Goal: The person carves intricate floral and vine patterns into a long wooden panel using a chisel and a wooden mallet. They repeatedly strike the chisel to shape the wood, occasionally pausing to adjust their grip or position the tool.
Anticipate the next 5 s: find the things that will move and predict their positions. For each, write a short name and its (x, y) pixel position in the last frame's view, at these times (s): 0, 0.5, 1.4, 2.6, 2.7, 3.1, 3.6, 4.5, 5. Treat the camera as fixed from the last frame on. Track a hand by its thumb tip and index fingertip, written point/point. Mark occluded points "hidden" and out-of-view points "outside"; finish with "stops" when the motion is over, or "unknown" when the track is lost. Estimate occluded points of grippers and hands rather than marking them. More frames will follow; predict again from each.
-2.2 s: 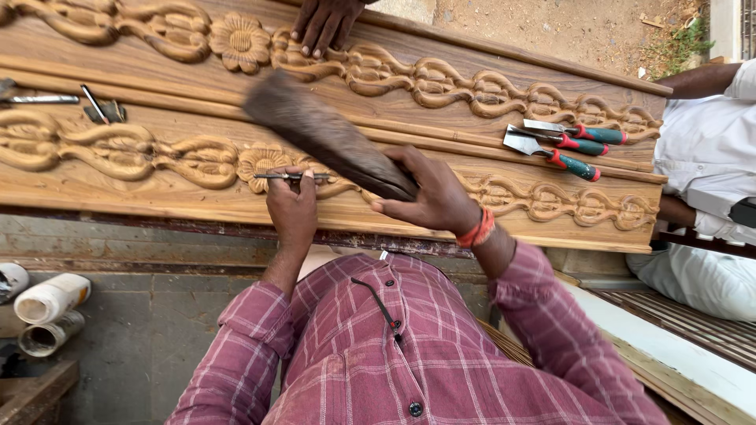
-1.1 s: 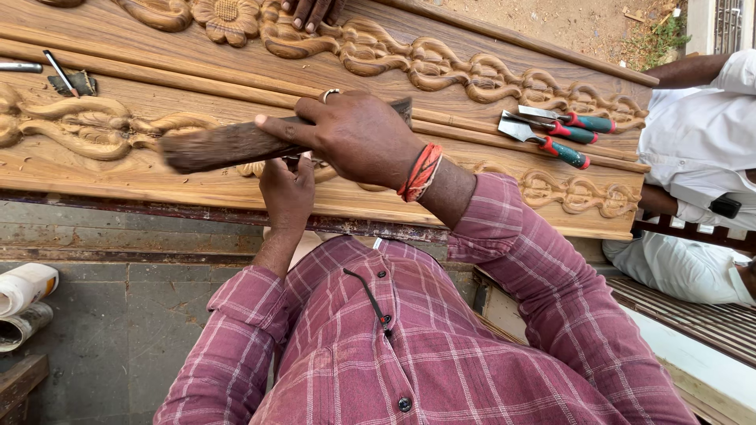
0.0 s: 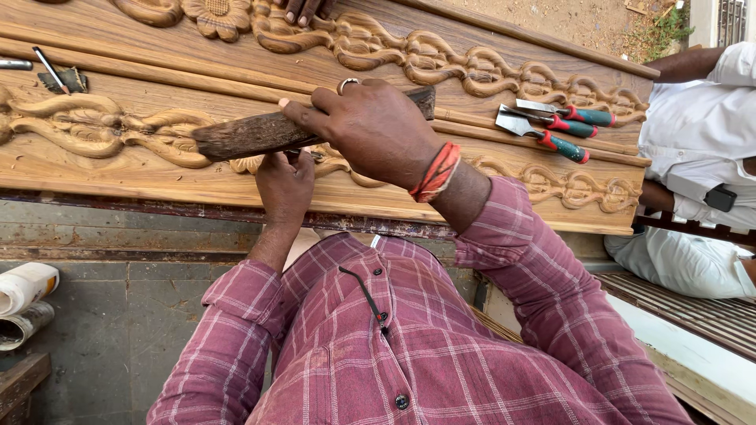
dark wooden mallet stick: (310, 123) (315, 128) (315, 130) (324, 131) (327, 125) (435, 139) (463, 196) (480, 142) (498, 138)
thin steel carving chisel: (293, 153) (293, 156) (297, 156) (292, 164) (291, 155) (315, 115) (435, 95) (433, 99) (440, 92)
left hand: (305, 152)/(290, 144) (306, 152)/(294, 151) (308, 152)/(295, 152) (302, 157)/(292, 157) (302, 154)/(288, 155) (330, 130)/(324, 104) (418, 96)/(425, 96) (411, 86)/(424, 93) (423, 86)/(432, 88)
right hand: (331, 131)/(288, 102) (338, 134)/(293, 102) (339, 132)/(292, 106) (337, 141)/(295, 118) (352, 140)/(315, 104) (429, 181)/(447, 147) (449, 204)/(453, 199) (457, 156)/(489, 157) (466, 148)/(509, 149)

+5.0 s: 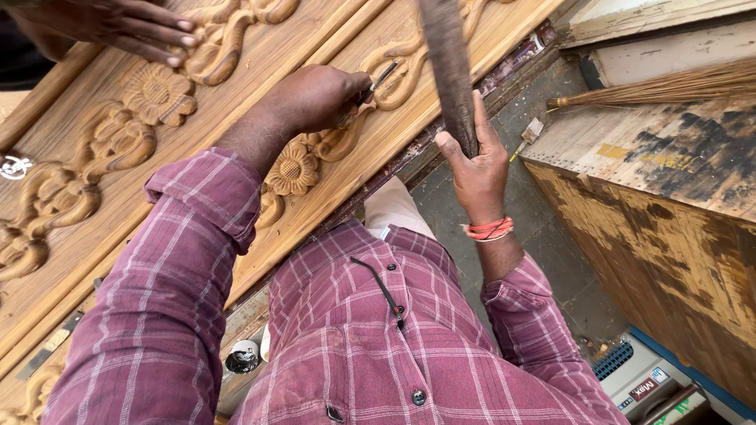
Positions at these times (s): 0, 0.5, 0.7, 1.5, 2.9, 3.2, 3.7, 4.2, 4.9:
dark wooden mallet stick: (455, 94) (429, 107) (424, 103) (448, 109) (442, 145) (437, 141) (431, 122) (408, 121) (433, 126)
thin steel carving chisel: (370, 90) (364, 101) (368, 96) (334, 114) (275, 181) (310, 226) (297, 269) (324, 271) (319, 281)
left hand: (353, 104)/(360, 94) (354, 106)/(370, 98) (352, 103)/(365, 100) (327, 128)/(332, 121) (295, 186)/(289, 184) (324, 229)/(315, 224) (307, 265)/(300, 261) (338, 267)/(329, 263) (327, 273)/(320, 271)
right hand: (433, 137)/(475, 90) (425, 149)/(464, 100) (425, 150)/(463, 101) (434, 154)/(474, 110) (434, 178)/(449, 145) (435, 169)/(439, 140) (442, 150)/(446, 116) (432, 144)/(433, 111) (438, 150)/(434, 106)

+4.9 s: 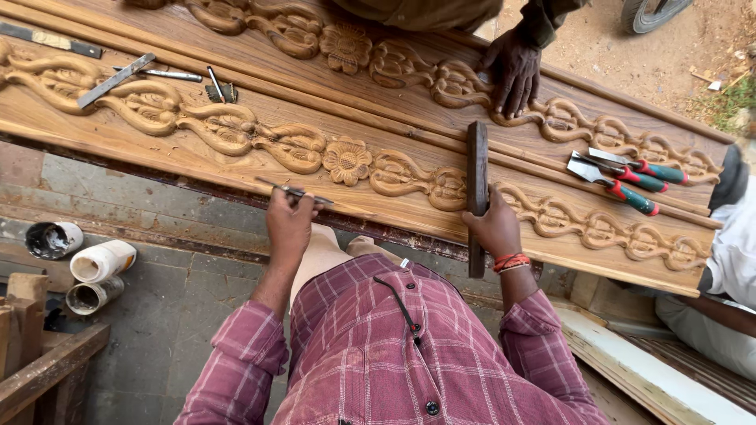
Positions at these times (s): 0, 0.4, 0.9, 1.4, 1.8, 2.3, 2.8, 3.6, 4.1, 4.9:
thin steel carving chisel: (294, 192) (305, 162) (356, 201) (356, 202) (354, 202) (353, 213) (351, 216) (352, 217) (352, 217) (345, 223)
left hand: (309, 194)/(304, 188) (324, 167)/(318, 166) (360, 200)/(356, 197) (361, 199)/(361, 203) (361, 200)/(361, 202) (357, 213)/(360, 213) (356, 216)/(357, 218) (357, 218)/(356, 222) (360, 218)/(356, 223) (355, 222)/(347, 230)

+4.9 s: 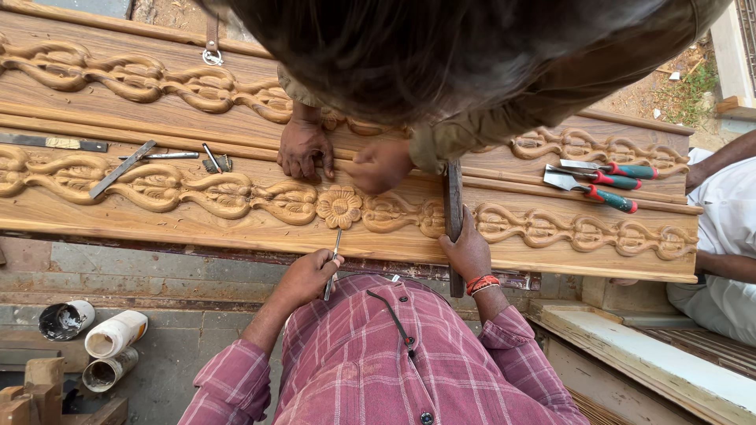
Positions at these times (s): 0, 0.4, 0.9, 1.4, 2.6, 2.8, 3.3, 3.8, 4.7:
dark wooden mallet stick: (455, 224) (453, 227) (453, 230) (452, 232) (452, 224) (449, 227) (462, 230) (433, 237) (362, 117)
thin steel carving chisel: (333, 262) (326, 264) (323, 266) (322, 268) (314, 255) (301, 252) (304, 223) (334, 167) (327, 149)
left hand: (342, 260)/(337, 268) (335, 262)/(330, 267) (327, 267)/(328, 265) (330, 265)/(324, 271) (318, 261)/(320, 259) (307, 260)/(306, 247) (314, 230)/(314, 229) (336, 170)/(330, 159) (333, 154)/(327, 143)
right hand: (443, 237)/(470, 205) (442, 238)/(468, 206) (441, 237)/(467, 206) (440, 236)/(464, 208) (441, 236)/(464, 205) (436, 234)/(463, 200) (456, 245)/(462, 217) (422, 245)/(433, 225) (366, 160)/(383, 110)

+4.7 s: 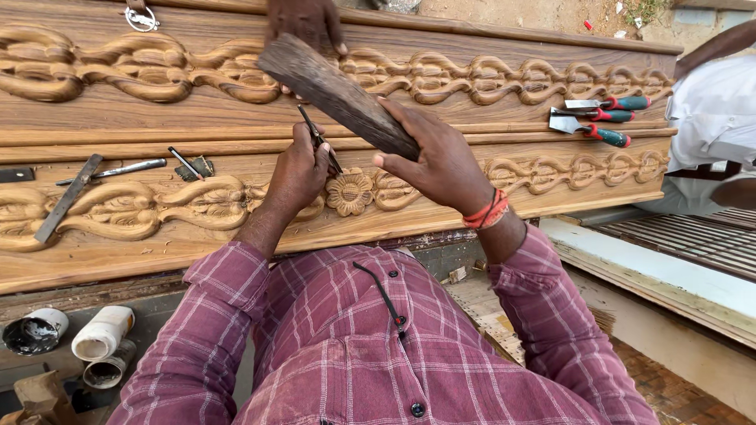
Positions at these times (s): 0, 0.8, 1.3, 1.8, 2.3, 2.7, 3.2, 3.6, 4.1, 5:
dark wooden mallet stick: (364, 112) (362, 109) (368, 115) (368, 108) (364, 105) (382, 121) (389, 130) (402, 153) (400, 150) (410, 174)
thin steel carving chisel: (319, 139) (328, 147) (329, 149) (328, 145) (328, 144) (333, 147) (339, 147) (341, 152) (339, 149) (343, 159)
left hand: (326, 145)/(317, 132) (333, 152)/(323, 136) (333, 153)/(322, 138) (333, 152)/(324, 138) (334, 154)/(325, 140) (334, 154)/(327, 140) (342, 160)/(339, 145) stops
right hand: (376, 164)/(387, 100) (372, 145)/(368, 84) (376, 143)/(366, 89) (382, 137)/(374, 80) (381, 143)/(374, 82) (389, 146)/(383, 90) (400, 168)/(405, 110) (409, 184)/(413, 129) (410, 189)/(422, 139) (413, 202)/(425, 159)

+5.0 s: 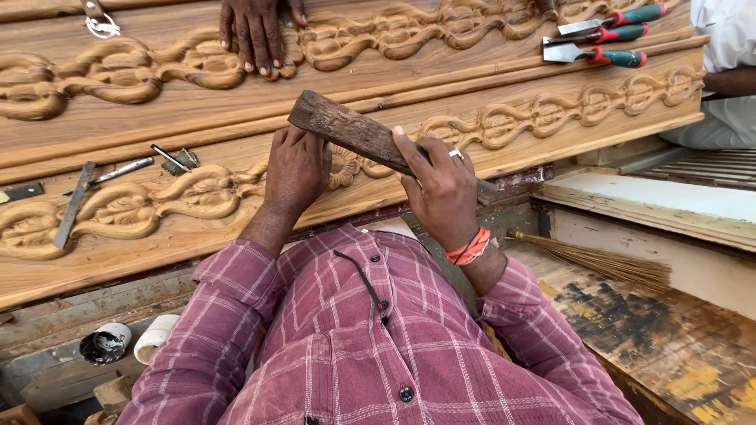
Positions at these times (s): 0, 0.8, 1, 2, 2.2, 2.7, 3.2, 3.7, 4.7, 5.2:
dark wooden mallet stick: (387, 148) (422, 153) (418, 147) (363, 108) (356, 93) (351, 89) (348, 88) (353, 88) (365, 111) (366, 105)
thin steel carving chisel: (325, 144) (298, 111) (302, 112) (317, 126) (315, 118) (313, 120) (319, 121) (316, 120) (323, 128) (323, 125)
left hand: (328, 146)/(321, 130) (304, 116)/(293, 105) (311, 122)/(300, 109) (322, 134)/(312, 116) (321, 133)/(313, 117) (321, 133)/(311, 120) (323, 138)/(312, 124) (322, 136)/(313, 120) (325, 141)/(315, 122) (327, 141)/(321, 127)
right hand: (397, 176)/(397, 129) (414, 190)/(434, 147) (413, 187)/(433, 145) (376, 145)/(376, 88) (371, 133)/(371, 70) (365, 128)/(365, 63) (364, 129)/(359, 64) (367, 129)/(364, 62) (375, 139)/(369, 78) (380, 144)/(379, 84)

